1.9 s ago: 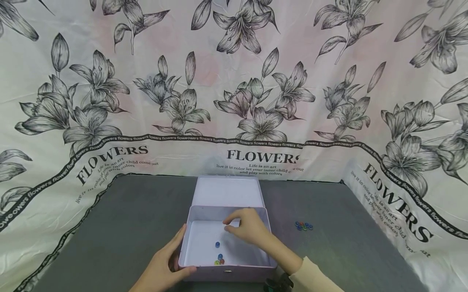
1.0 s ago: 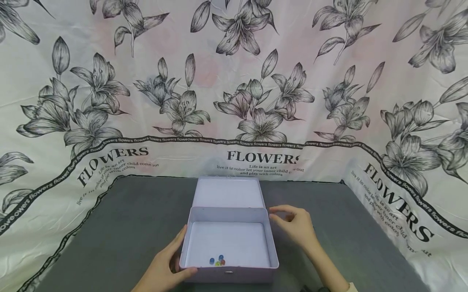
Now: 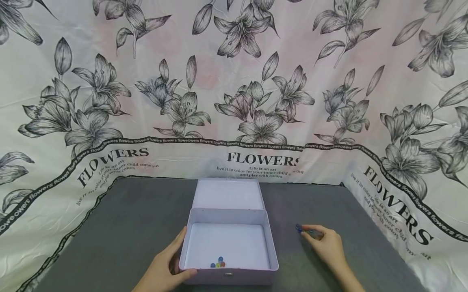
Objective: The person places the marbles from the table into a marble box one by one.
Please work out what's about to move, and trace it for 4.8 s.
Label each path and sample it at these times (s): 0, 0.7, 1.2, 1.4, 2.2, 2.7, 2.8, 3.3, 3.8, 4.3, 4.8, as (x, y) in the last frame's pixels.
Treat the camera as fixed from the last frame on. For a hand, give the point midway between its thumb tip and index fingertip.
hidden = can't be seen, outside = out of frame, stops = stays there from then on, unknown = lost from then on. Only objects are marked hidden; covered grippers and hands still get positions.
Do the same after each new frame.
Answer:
blue glass marble: (299, 231) (300, 232) (297, 231) (297, 229) (295, 225) (289, 213) (287, 209) (272, 197) (249, 199) (235, 200) (227, 208)
right hand: (303, 229) (304, 233) (300, 232) (300, 230) (298, 225) (292, 213) (291, 209) (276, 197) (255, 199) (240, 201) (232, 210)

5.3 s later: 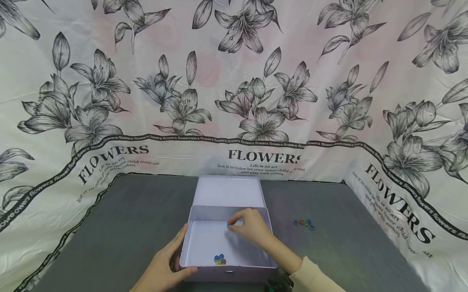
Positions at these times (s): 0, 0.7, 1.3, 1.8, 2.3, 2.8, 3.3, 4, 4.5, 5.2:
blue glass marble: (228, 225) (222, 260) stops
right hand: (232, 225) (234, 228) (238, 214) (250, 211) (276, 208) (304, 208) (316, 215) (313, 224) (313, 227) (310, 219)

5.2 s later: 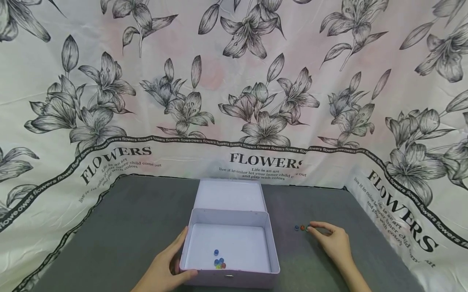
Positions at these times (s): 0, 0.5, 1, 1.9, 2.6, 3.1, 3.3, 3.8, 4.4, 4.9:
blue glass marble: (309, 225) (303, 209) (287, 206) (245, 204) (234, 203) (230, 216) (227, 226) (228, 234) (215, 260) (215, 260)
right hand: (311, 224) (305, 210) (290, 205) (246, 204) (237, 203) (232, 216) (230, 225) (232, 235) (234, 217) (254, 209)

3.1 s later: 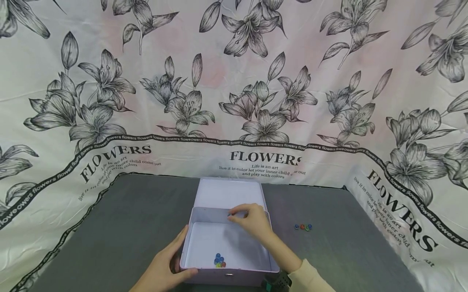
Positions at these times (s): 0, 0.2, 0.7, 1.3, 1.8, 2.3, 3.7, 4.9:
blue glass marble: (230, 215) (226, 225) (228, 232) (213, 262) stops
right hand: (232, 215) (230, 224) (231, 233) (233, 216) (254, 208) (290, 205) (312, 226) (313, 221)

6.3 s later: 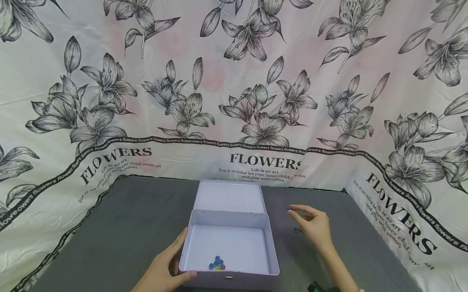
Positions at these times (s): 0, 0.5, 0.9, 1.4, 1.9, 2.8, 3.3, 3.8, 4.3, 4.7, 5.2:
blue glass marble: (289, 208) (258, 203) (237, 199) (225, 206) (225, 221) (209, 251) stops
right hand: (292, 208) (263, 204) (244, 203) (233, 211) (231, 224) (234, 226) (241, 215) (255, 212) (288, 211) (301, 213) (305, 223)

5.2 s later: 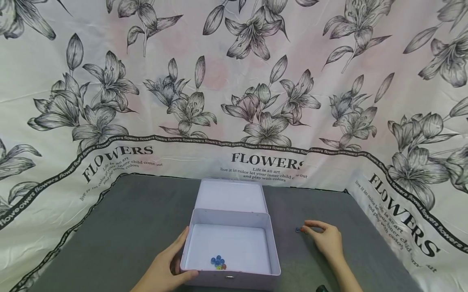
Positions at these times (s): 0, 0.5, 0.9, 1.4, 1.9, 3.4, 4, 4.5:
green glass marble: (306, 232) (306, 232) (307, 230) (308, 227) (308, 213) (245, 208) (234, 205) (230, 214)
right hand: (306, 223) (308, 228) (308, 230) (310, 225) (309, 213) (248, 206) (237, 203) (232, 215)

